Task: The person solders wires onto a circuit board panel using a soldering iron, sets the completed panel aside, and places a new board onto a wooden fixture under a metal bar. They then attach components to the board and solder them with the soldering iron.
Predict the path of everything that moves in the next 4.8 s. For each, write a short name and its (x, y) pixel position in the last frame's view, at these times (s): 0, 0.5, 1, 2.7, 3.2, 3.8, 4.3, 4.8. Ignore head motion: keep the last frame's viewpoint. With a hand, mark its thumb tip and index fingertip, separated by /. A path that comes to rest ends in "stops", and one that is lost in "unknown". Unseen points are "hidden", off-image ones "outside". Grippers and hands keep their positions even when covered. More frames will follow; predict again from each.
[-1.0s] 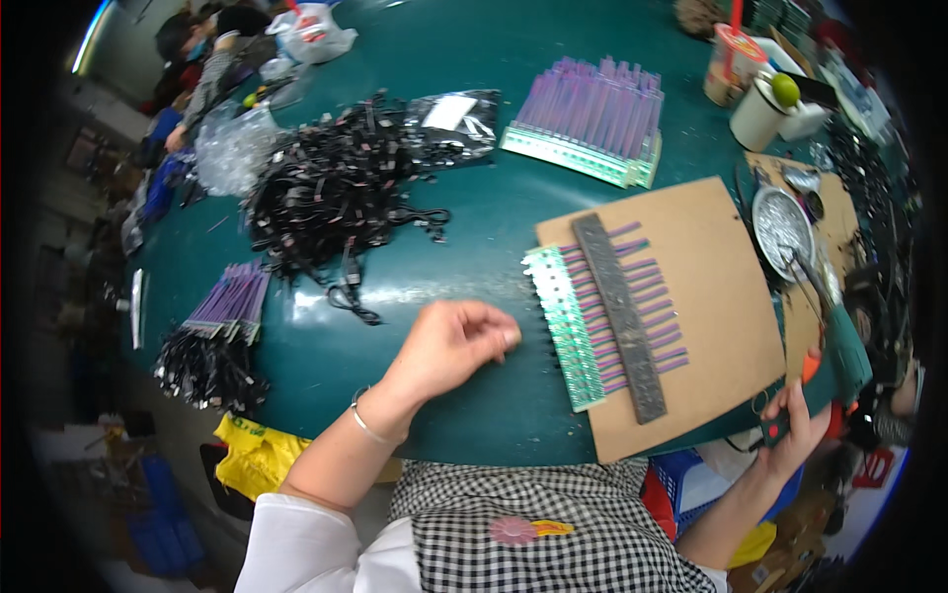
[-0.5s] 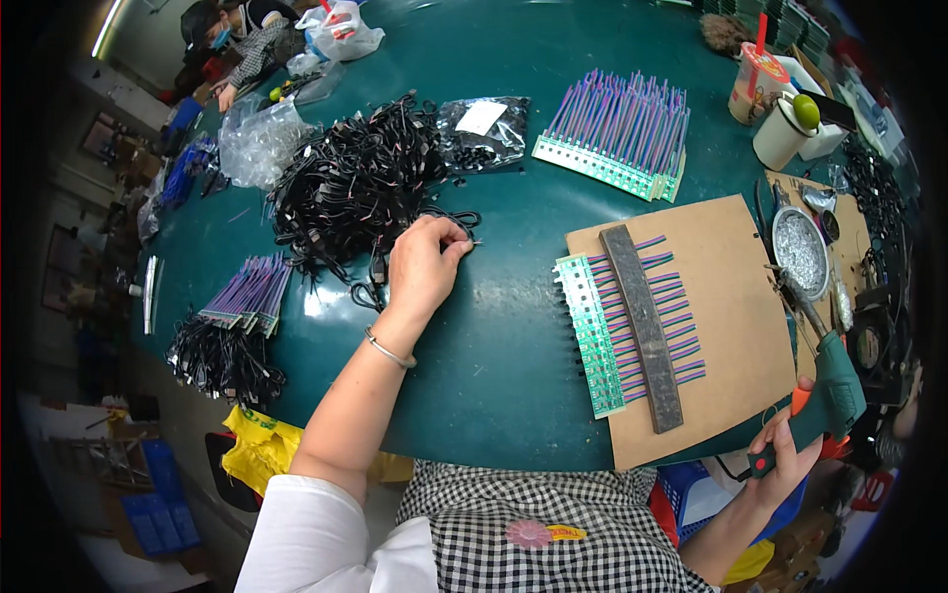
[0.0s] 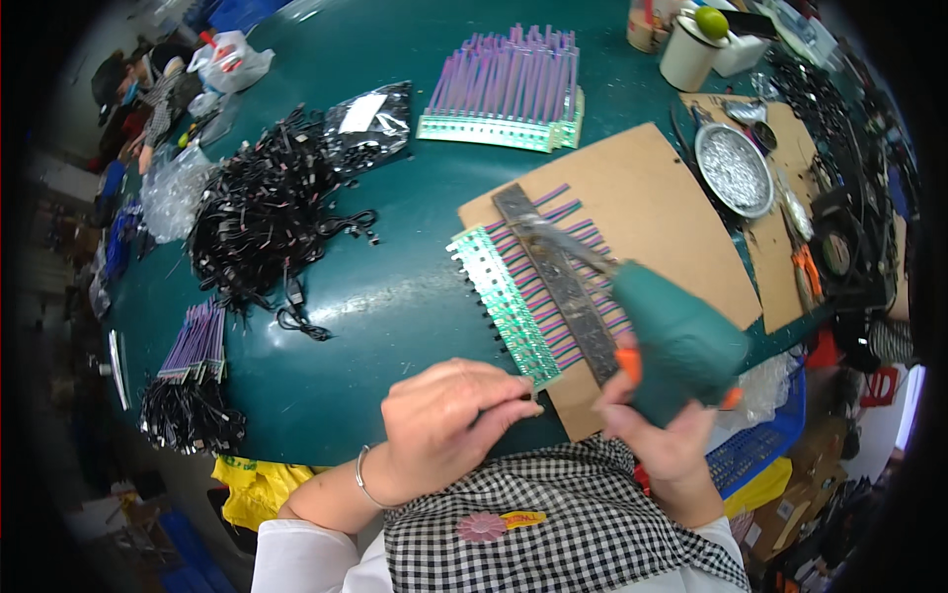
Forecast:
green soldering gun with orange trigger: (667, 326) (618, 358) (705, 369) (699, 409) (702, 402) (766, 362) (840, 301) (837, 300)
small black electronic component: (532, 396) (565, 435) hidden (517, 361) (517, 359) (515, 360) hidden hidden
left hand: (529, 403)/(515, 388) (559, 446)/(556, 426) (511, 365)/(513, 371) (513, 362)/(513, 374) (513, 362)/(514, 372) (511, 361)/(512, 372) (500, 359)/(504, 373) (432, 313)/(434, 309)
right hand: (611, 414)/(635, 351) (576, 430)/(586, 388) (642, 442)/(676, 364) (656, 474)/(669, 420) (659, 469)/(673, 403) (718, 434)/(719, 370) (797, 322)/(799, 287) (792, 338)/(799, 301)

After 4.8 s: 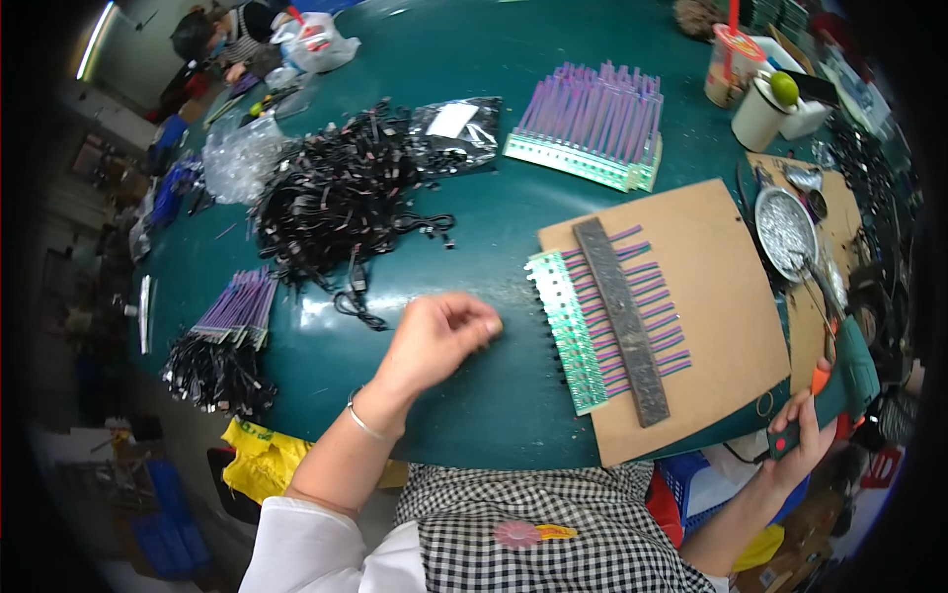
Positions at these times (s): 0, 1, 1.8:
green soldering gun with orange trigger: (856, 365) (752, 390) (654, 416)
small black electronic component: hidden (570, 420) (591, 468)
left hand: (490, 323)/(491, 320) (551, 408)/(552, 391) (579, 472)/(583, 465)
right hand: (811, 395)/(823, 362) (683, 454)/(710, 389) (600, 468)/(609, 446)

